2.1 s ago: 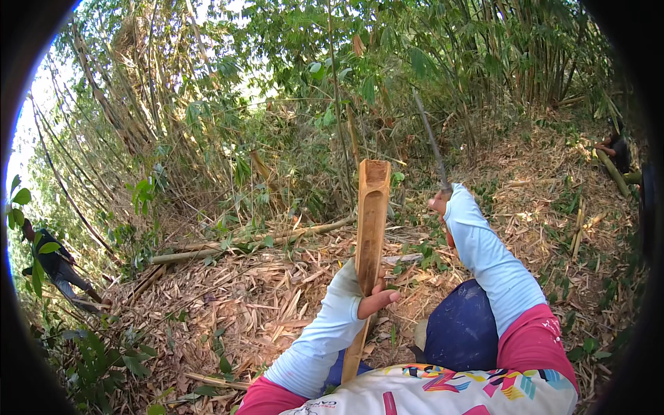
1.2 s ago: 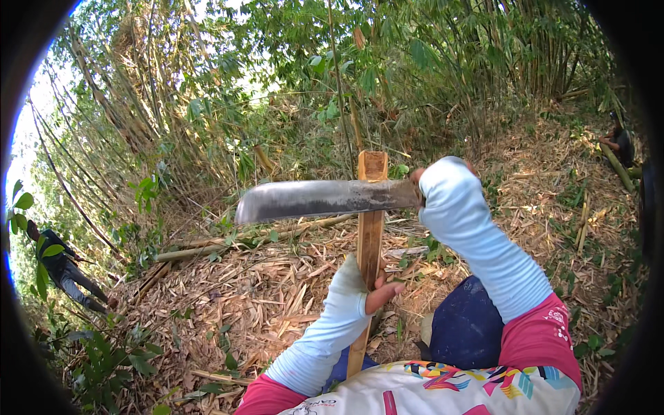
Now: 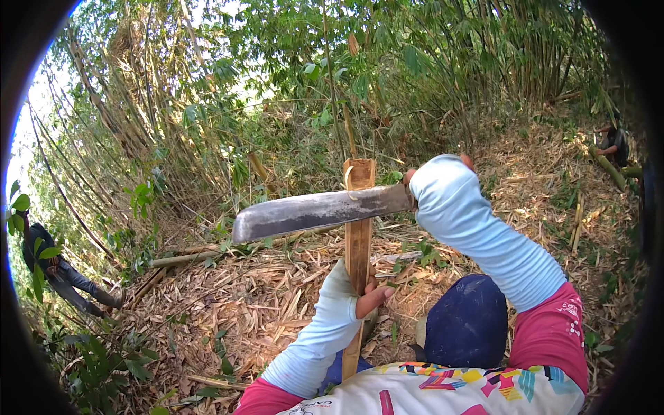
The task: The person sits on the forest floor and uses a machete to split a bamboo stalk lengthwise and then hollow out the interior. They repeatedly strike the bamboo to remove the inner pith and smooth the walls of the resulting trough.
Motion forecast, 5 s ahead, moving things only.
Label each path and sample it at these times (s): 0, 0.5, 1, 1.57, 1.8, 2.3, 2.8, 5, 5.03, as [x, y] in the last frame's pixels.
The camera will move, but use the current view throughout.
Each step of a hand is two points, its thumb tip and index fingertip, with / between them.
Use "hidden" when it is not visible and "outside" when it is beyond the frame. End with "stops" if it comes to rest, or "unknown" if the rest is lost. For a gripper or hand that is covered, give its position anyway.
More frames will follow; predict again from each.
split bamboo piece: [358, 254] [357, 256] [350, 258] [347, 257] [352, 251] [361, 252] [366, 235] [374, 246] [374, 246]
machete: [348, 205] [352, 189] [356, 148] [435, 177] [445, 161] [366, 193] [339, 265] [358, 274] [358, 273]
left hand: [390, 290]/[369, 275] [390, 294]/[370, 277] [391, 295]/[369, 280] [381, 289]/[361, 273] [388, 288]/[367, 272] [390, 280]/[373, 267] [390, 277]/[379, 267] [396, 282]/[387, 267] [395, 282]/[385, 265]
right hand: [394, 202]/[411, 196] [422, 200]/[421, 191] [445, 182]/[445, 175] [428, 219]/[434, 217] [435, 214]/[443, 208] [422, 220]/[424, 205] [399, 240]/[401, 230] [417, 245]/[420, 238] [417, 245]/[420, 237]

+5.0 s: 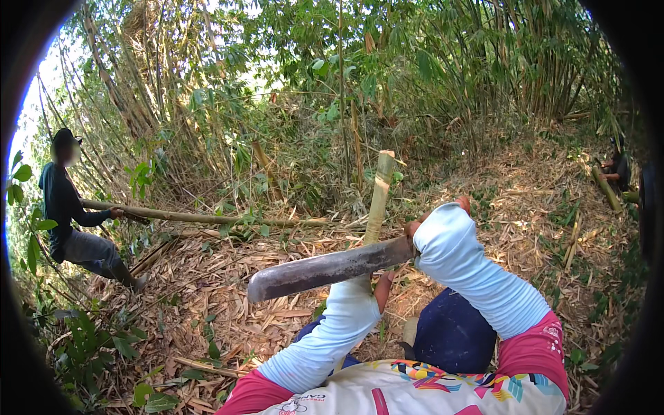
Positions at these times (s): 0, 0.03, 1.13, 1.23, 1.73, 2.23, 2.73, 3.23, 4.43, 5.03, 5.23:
split bamboo piece: [371, 237] [371, 237] [369, 256] [366, 253] [367, 252] [359, 222] [362, 223] [357, 247] [366, 257] [316, 243] [317, 237]
machete: [353, 262] [353, 262] [355, 235] [357, 220] [459, 61] [340, 247] [337, 250] [401, 93] [359, 67] [325, 211] [310, 265]
left hand: [390, 274]/[382, 258] [388, 274]/[380, 257] [389, 281]/[372, 252] [387, 282]/[371, 257] [395, 289]/[377, 269] [384, 281]/[370, 260] [388, 286]/[372, 263] [385, 295]/[366, 273] [387, 299]/[368, 277] [320, 257]/[330, 256] [325, 259]/[336, 263]
right hand: [413, 240]/[416, 233] [413, 239]/[417, 232] [423, 221]/[421, 205] [428, 206]/[424, 187] [468, 115]/[470, 111] [410, 237]/[405, 226] [401, 218]/[400, 212] [430, 167]/[433, 157] [416, 130]/[421, 116] [390, 226]/[389, 205] [382, 253]/[374, 234]

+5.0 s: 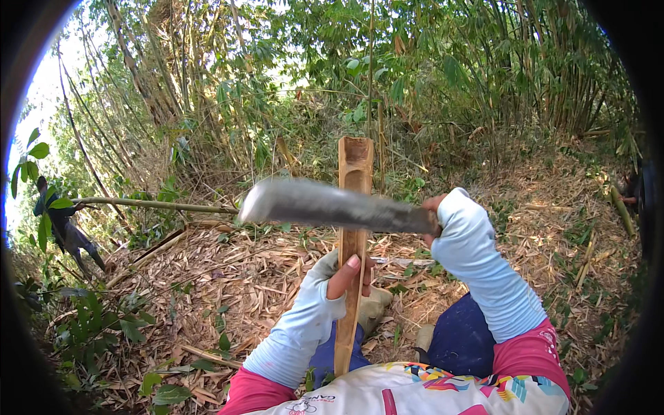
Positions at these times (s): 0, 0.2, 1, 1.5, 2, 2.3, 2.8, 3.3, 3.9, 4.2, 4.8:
split bamboo piece: [352, 243] [351, 237] [376, 253] [370, 247] [370, 253] [378, 250] [369, 239] [382, 238] [408, 250] [382, 242] [413, 259]
machete: [361, 212] [341, 265] [448, 81] [352, 288] [352, 207] [455, 73] [443, 149] [363, 266] [492, 103] [381, 207] [448, 124]
left hand: [355, 257]/[364, 257] [359, 259]/[367, 264] [379, 274]/[385, 288] [360, 275]/[377, 283] [368, 281]/[373, 300] [373, 277]/[378, 298] [372, 258]/[376, 268] [373, 261]/[382, 266] [402, 274]/[405, 283] [383, 260]/[386, 266] [409, 287]/[407, 295]
right hand: [424, 231]/[424, 210] [413, 257]/[406, 238] [459, 155]/[464, 150] [408, 258]/[412, 252] [428, 192]/[432, 177] [464, 147]/[468, 142] [431, 219]/[438, 214] [425, 256]/[419, 241] [466, 168]/[470, 164] [436, 224]/[440, 212] [469, 172]/[468, 159]

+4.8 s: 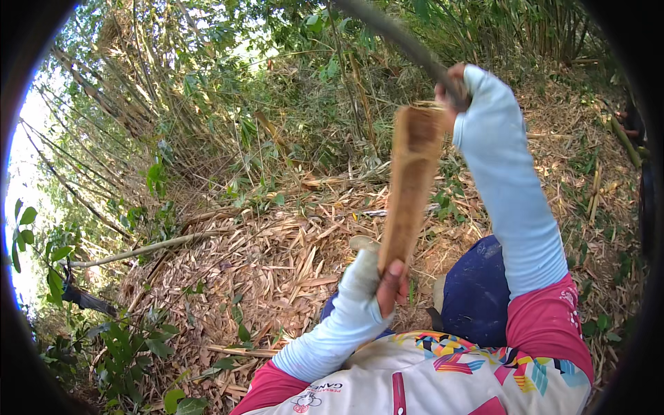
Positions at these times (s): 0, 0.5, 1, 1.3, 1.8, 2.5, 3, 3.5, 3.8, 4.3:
split bamboo piece: [402, 223] [354, 201] [338, 192] [336, 199] [295, 214] [292, 216] [279, 224] [329, 205] [342, 205] [339, 208]
machete: [415, 52] [379, 89] [333, 227] [334, 235] [329, 280] [329, 285] [329, 276] [330, 246] [335, 247] [336, 247]
left hand: [401, 259]/[402, 266] [360, 224]/[372, 232] [373, 250]/[360, 214] [373, 254]/[350, 219] [314, 267]/[311, 202] [312, 282]/[310, 208] [303, 253]/[295, 207] [343, 233]/[358, 228] [373, 247]/[364, 227] [383, 242]/[370, 228]
right hand: [453, 106]/[450, 91] [431, 156]/[435, 143] [410, 201]/[403, 186] [419, 210]/[403, 186] [407, 239]/[389, 222] [402, 243]/[385, 230] [403, 240]/[385, 223] [403, 226]/[390, 206] [403, 215]/[389, 198] [398, 192]/[401, 189]

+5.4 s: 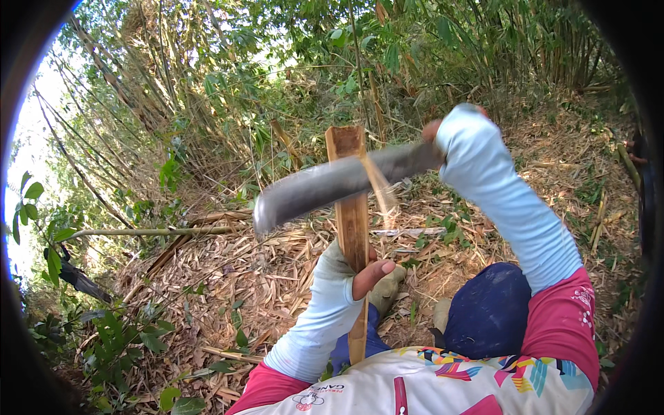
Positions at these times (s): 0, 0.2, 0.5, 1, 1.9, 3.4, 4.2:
split bamboo piece: [353, 230] [354, 223] [358, 219] [363, 229] [363, 226] [381, 225] [381, 248]
machete: [365, 173] [374, 158] [357, 246] [416, 144] [353, 260] [373, 251] [377, 230]
left hand: [395, 260]/[373, 251] [389, 248]/[370, 241] [394, 255]/[380, 228] [400, 267]/[380, 255] [401, 268]/[389, 245] [409, 275]/[397, 244] [405, 269]/[391, 244]
right hand: [447, 161]/[436, 149] [457, 148]/[441, 134] [429, 202]/[425, 197] [438, 189]/[444, 176] [420, 236]/[413, 221] [449, 168]/[460, 168] [455, 174]/[460, 173]

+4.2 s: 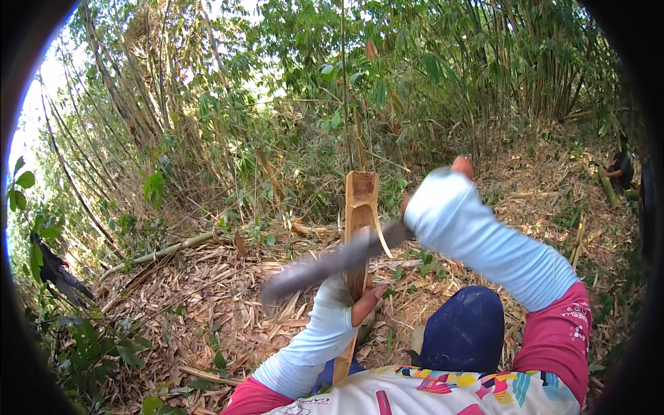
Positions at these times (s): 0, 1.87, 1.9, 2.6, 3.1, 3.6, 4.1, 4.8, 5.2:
split bamboo piece: [357, 272] [345, 253] [346, 253] [360, 252] [359, 271] [370, 262] [368, 259] [383, 269] [365, 259]
machete: [353, 255] [392, 180] [381, 195] [337, 285] [338, 133] [380, 187] [346, 300] [444, 82] [355, 292]
left hand: [378, 290]/[365, 269] [342, 275]/[346, 283] [342, 275]/[345, 281] [353, 290]/[354, 287] [355, 305]/[362, 302] [357, 295]/[362, 299] [348, 290]/[358, 293] [371, 304]/[375, 305] [357, 295]/[361, 286]
right hand: [422, 206]/[427, 205] [420, 232]/[424, 218] [418, 235]/[421, 220] [395, 250]/[390, 243] [417, 160]/[417, 151] [431, 222]/[430, 204] [405, 265]/[402, 257] [456, 154]/[459, 150] [414, 259]/[414, 256]

